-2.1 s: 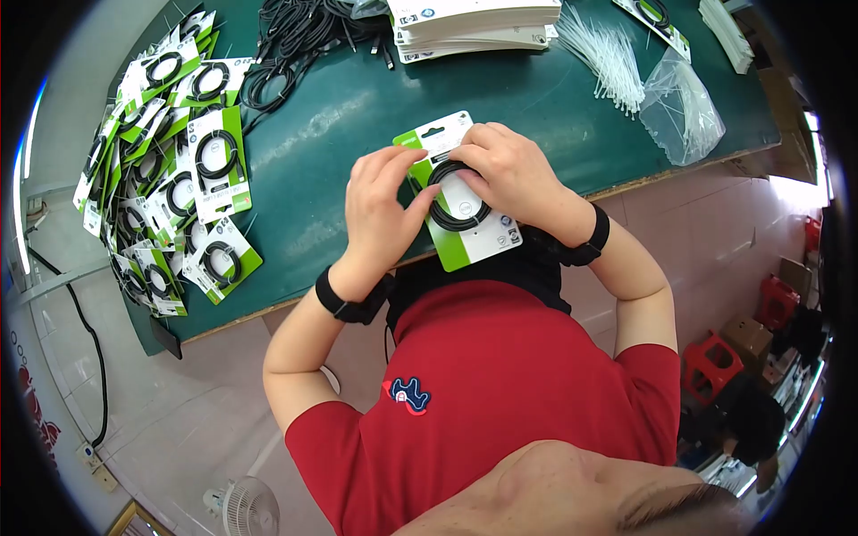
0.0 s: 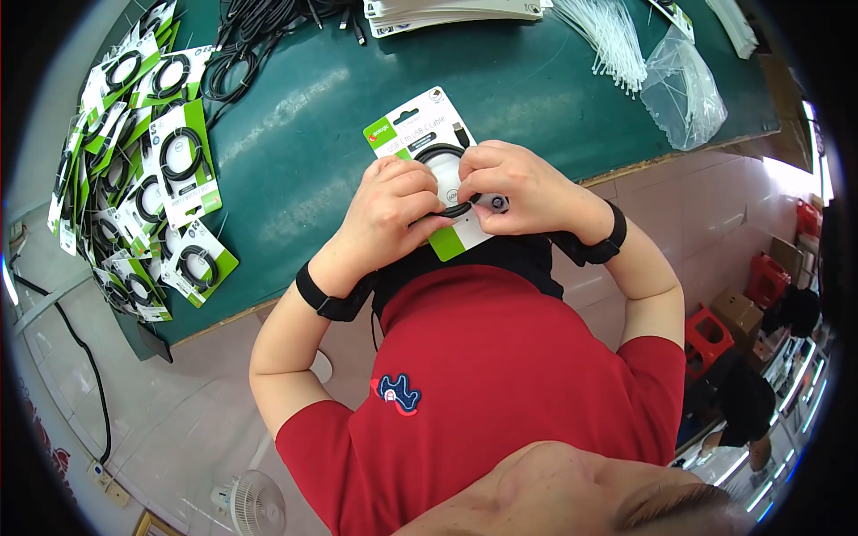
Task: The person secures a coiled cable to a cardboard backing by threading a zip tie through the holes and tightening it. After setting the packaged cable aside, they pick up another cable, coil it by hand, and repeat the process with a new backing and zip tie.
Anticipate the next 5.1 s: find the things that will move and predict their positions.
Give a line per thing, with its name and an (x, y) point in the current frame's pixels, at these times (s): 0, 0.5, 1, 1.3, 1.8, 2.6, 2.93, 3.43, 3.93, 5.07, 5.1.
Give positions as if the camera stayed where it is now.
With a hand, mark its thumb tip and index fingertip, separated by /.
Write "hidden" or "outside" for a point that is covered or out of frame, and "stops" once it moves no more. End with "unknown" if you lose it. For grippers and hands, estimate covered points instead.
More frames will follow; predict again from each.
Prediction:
green and white cardboard backing: (432, 174) (473, 147) (440, 171) (445, 171) (431, 174) (503, 279) (476, 335) (479, 346) (480, 346) (484, 328) (484, 328)
coiled black cable: (441, 181) (469, 156) (438, 186) (446, 190) (438, 205) (495, 290) hidden hidden hidden hidden hidden
white zip tie: hidden hidden hidden hidden (613, 56) (504, 211) (514, 228) (494, 182) (490, 189) (481, 179) (482, 179)
left hand: (442, 224)/(435, 210) (436, 200)/(393, 152) (442, 227)/(441, 191) (452, 233)/(450, 198) (449, 253)/(449, 213) (474, 292)/(496, 274) (470, 318)/(491, 295) (466, 317)/(490, 314) (466, 316)/(489, 315) (484, 318)/(493, 305) (484, 318)/(494, 305)
right hand: (480, 211)/(472, 200) (504, 208)/(497, 190) (531, 194)/(526, 181) (636, 73)/(633, 71) (617, 60)/(624, 63) (510, 198)/(509, 193) (514, 229)/(507, 232) (496, 172)/(490, 171) (490, 184)/(485, 182) (483, 193)/(472, 187) (483, 193)/(473, 188)

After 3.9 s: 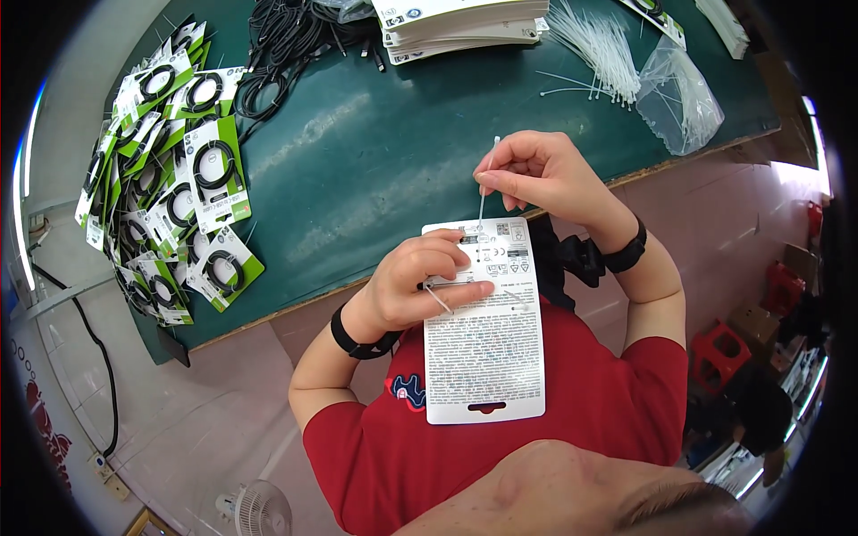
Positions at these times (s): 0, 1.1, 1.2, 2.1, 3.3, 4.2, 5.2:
green and white cardboard backing: (483, 322) (486, 306) (486, 306) (466, 239) (484, 216) (398, 152) (396, 166)
white zip tie: (485, 184) (478, 176) (479, 176) (454, 190) hidden (446, 186) (444, 197)
left hand: (471, 297)/(489, 290) (487, 299)/(493, 283) (487, 299)/(493, 283) (459, 243)/(466, 214) (413, 204)/(417, 182) (425, 190)/(430, 184) (419, 199)/(427, 192)
right hand: (485, 178)/(482, 179) (479, 186)/(472, 183) (479, 186)/(472, 184) (488, 160)/(483, 149) (476, 189)/(448, 186) (467, 206)/(463, 202) (465, 209)/(461, 206)

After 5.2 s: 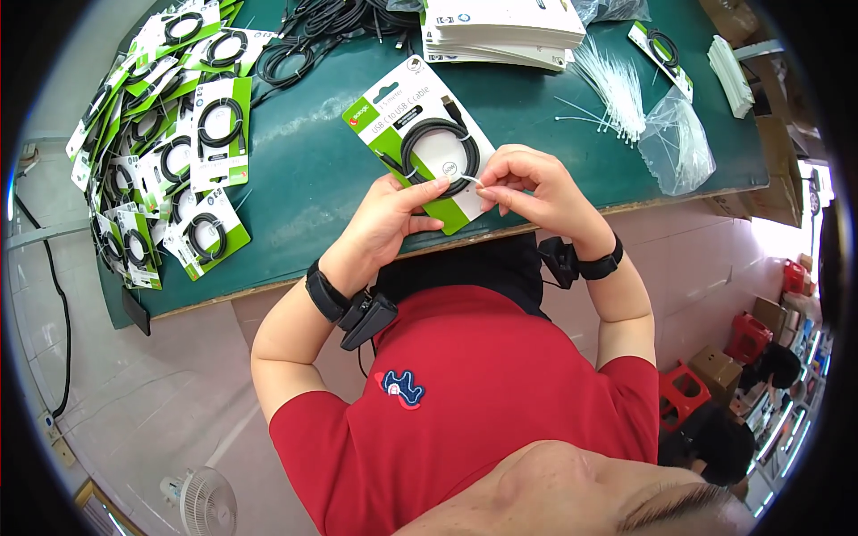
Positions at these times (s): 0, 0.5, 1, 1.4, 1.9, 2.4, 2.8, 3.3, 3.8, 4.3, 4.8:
green and white cardboard backing: (425, 143) (421, 144) (416, 140) (411, 135) (414, 138) (415, 135) (444, 153) (443, 156) (430, 163) (153, 109) (169, 103)
coiled black cable: (438, 157) (435, 155) (432, 150) (430, 148) (432, 150) (417, 144) (438, 163) (438, 165) (427, 177) (150, 110) (170, 102)
white zip tie: (471, 180) (466, 171) (460, 167) (453, 166) (448, 174) (440, 173) (470, 196) (475, 205) (456, 225) hidden hidden
left hand: (444, 178)/(447, 176) (437, 175)/(441, 175) (432, 172)/(436, 170) (428, 171)/(431, 168) (429, 175)/(432, 170) (420, 169)/(431, 164) (446, 184)/(462, 180) (445, 192)/(463, 187) (423, 211)/(444, 206) (134, 124)/(122, 125) (296, 73)/(287, 58)
right hand: (488, 194)/(485, 191) (477, 181)/(473, 175) (475, 178)/(470, 172) (468, 177)/(464, 172) (461, 187)/(459, 180) (498, 170)/(501, 152) (501, 196)/(498, 173) (508, 208)/(511, 185) (486, 227)/(491, 207) (501, 195)/(505, 190) (491, 188)/(496, 184)

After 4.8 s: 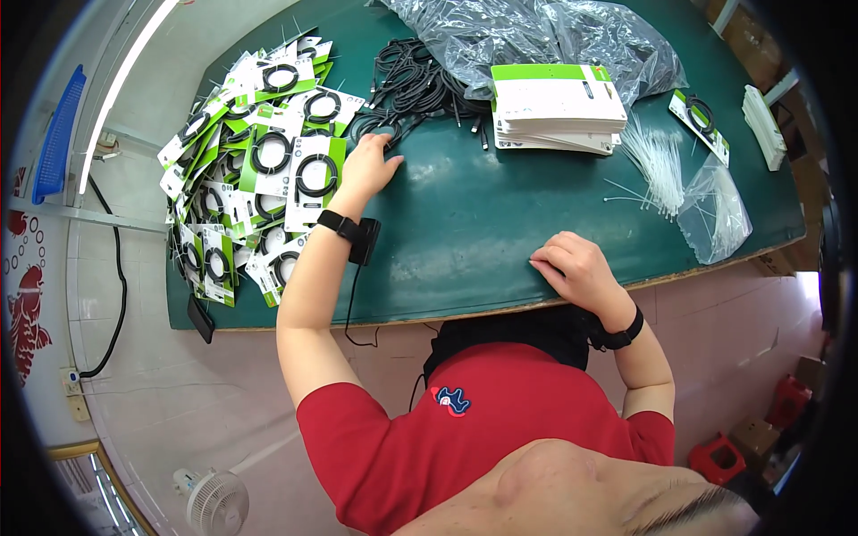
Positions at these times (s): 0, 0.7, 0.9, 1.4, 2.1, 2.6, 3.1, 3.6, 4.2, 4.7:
coiled black cable: (374, 131) (443, 206) (472, 223) (530, 306) (522, 228) (534, 211) (538, 221) (530, 240) (534, 251) (522, 234)
left hand: (393, 151)/(386, 137) (454, 222)/(454, 223) (492, 257)/(483, 255) (537, 301)/(527, 297) (519, 227)/(537, 224) (525, 210)/(515, 175) (514, 201)/(530, 186) (519, 218)/(535, 206) (528, 230)/(544, 218) (511, 212)/(529, 201)
right hand: (540, 263)/(544, 260) (534, 267)/(534, 260) (529, 272)/(519, 249) (569, 266)/(551, 256) (579, 229)/(556, 209) (575, 210)/(573, 178) (597, 200)/(569, 183) (563, 210)/(547, 215) (562, 221)/(559, 237) (559, 209)/(537, 201)

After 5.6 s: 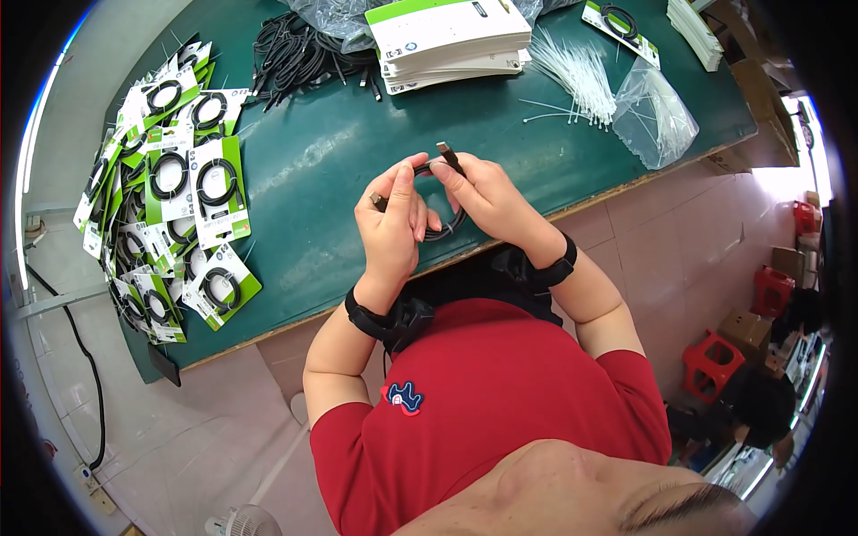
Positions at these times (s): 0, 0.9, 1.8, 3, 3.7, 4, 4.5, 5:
coiled black cable: (429, 200) (445, 186) (453, 212) (645, 94) (453, 206) (459, 204) (465, 202) (467, 207)
green and white cardboard backing: (448, 23) (448, 23) (448, 23) (465, 44) (464, 217) (465, 219) (478, 217) (479, 218)
left hand: (404, 167)/(428, 159) (398, 158)/(425, 142) (429, 162)/(448, 166) (455, 81)/(472, 47) (458, 254)/(466, 240) (461, 249)/(466, 235) (466, 245)/(476, 229) (465, 254)/(480, 237)
right hand: (440, 166)/(436, 182) (480, 152)/(473, 190) (493, 235)/(489, 222) (630, 142)/(647, 129) (485, 232)/(473, 217) (490, 231)/(480, 219) (511, 191)/(506, 178) (567, 115)/(562, 111)

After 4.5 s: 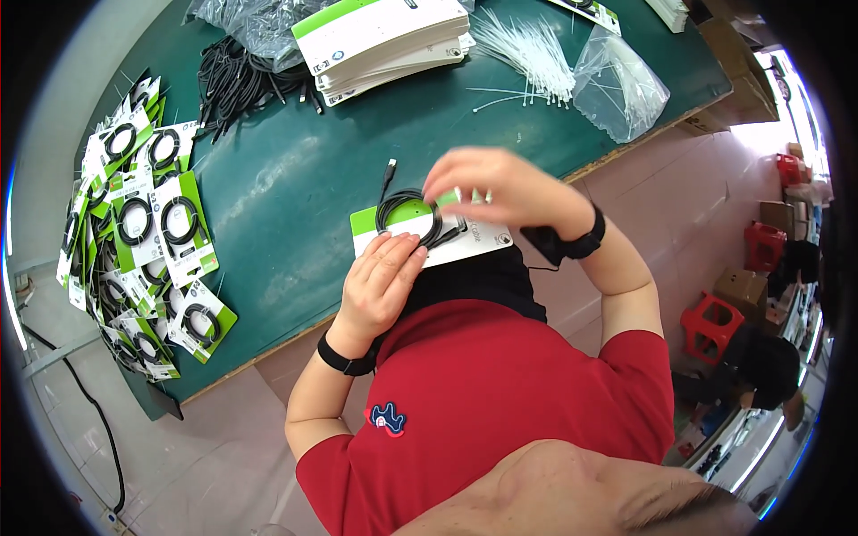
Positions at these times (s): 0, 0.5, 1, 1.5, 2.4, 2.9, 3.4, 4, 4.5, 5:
coiled black cable: (408, 221) (411, 226) (403, 218) (381, 172) hidden hidden hidden hidden hidden hidden
green and white cardboard backing: (432, 229) (432, 233) (430, 229) (425, 205) (406, 222) (399, 242) (414, 276) stops
white zip tie: hidden (491, 89) (502, 99) (486, 135) (431, 191) (405, 202) (380, 228) (384, 230) (390, 235) (383, 241)
left hand: (415, 266)/(423, 250) (415, 276)/(427, 257) (404, 257)/(414, 239) (392, 204)/(394, 196) (395, 197)/(393, 186) (390, 208)/(389, 194) (398, 246)/(394, 228) (401, 252)/(391, 231) stops
right hand: (455, 204)/(446, 191) (519, 104)/(512, 100) (510, 82)/(503, 76) (516, 101)/(511, 94) (421, 176)/(412, 172) (399, 194)/(394, 188) (399, 236)/(385, 222) (390, 236)/(380, 228) (399, 235)/(392, 231) (400, 242)/(393, 235)

